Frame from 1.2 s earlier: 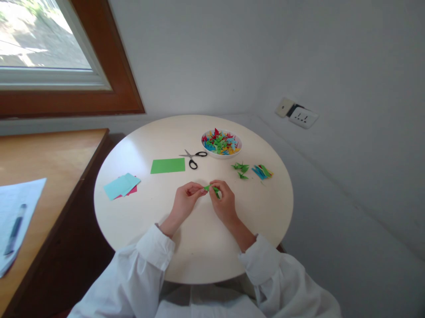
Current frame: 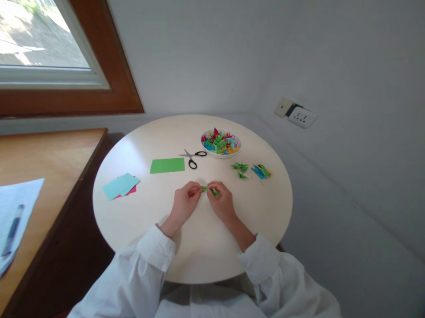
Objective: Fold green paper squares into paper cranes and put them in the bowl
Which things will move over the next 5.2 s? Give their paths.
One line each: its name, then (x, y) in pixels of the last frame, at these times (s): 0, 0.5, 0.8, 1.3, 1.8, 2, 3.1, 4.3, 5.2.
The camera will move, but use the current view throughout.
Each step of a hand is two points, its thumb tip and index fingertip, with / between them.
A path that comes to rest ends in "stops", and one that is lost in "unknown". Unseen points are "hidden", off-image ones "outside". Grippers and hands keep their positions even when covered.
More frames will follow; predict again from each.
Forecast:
green paper crane: (210, 190) (207, 193) (206, 194) (206, 195) (205, 196) (205, 195) (206, 194) (200, 188) (200, 190)

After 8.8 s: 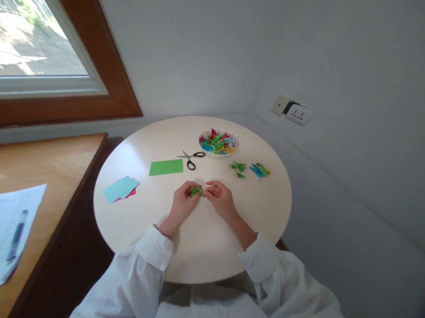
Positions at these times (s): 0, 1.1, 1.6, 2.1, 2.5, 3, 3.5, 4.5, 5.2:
green paper crane: (197, 191) (202, 189) (203, 189) (201, 189) (199, 190) (203, 189) (206, 191) (208, 192) (209, 193)
right hand: (203, 192)/(206, 185) (205, 190)/(207, 184) (207, 189)/(209, 183) (204, 192)/(204, 186) (200, 197)/(203, 185) (204, 194)/(206, 186) (204, 194)/(203, 187) (204, 193)/(204, 187) (204, 194)/(206, 194)

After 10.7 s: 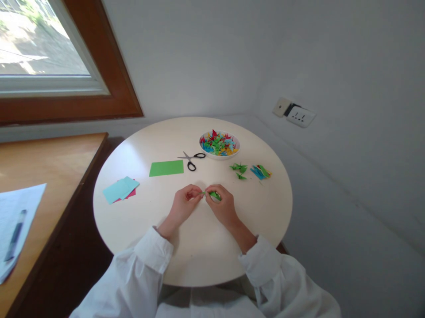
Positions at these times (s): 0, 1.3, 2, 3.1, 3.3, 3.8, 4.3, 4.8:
green paper crane: (213, 195) (212, 195) (211, 194) (207, 191) (206, 191) (207, 191) (206, 189) (203, 188)
left hand: (205, 195)/(201, 194) (204, 194)/(201, 195) (203, 194)/(200, 193) (203, 193)/(199, 191) (202, 193)/(199, 192) (203, 193)/(200, 191) (203, 191)/(200, 190) (198, 188)/(194, 189)

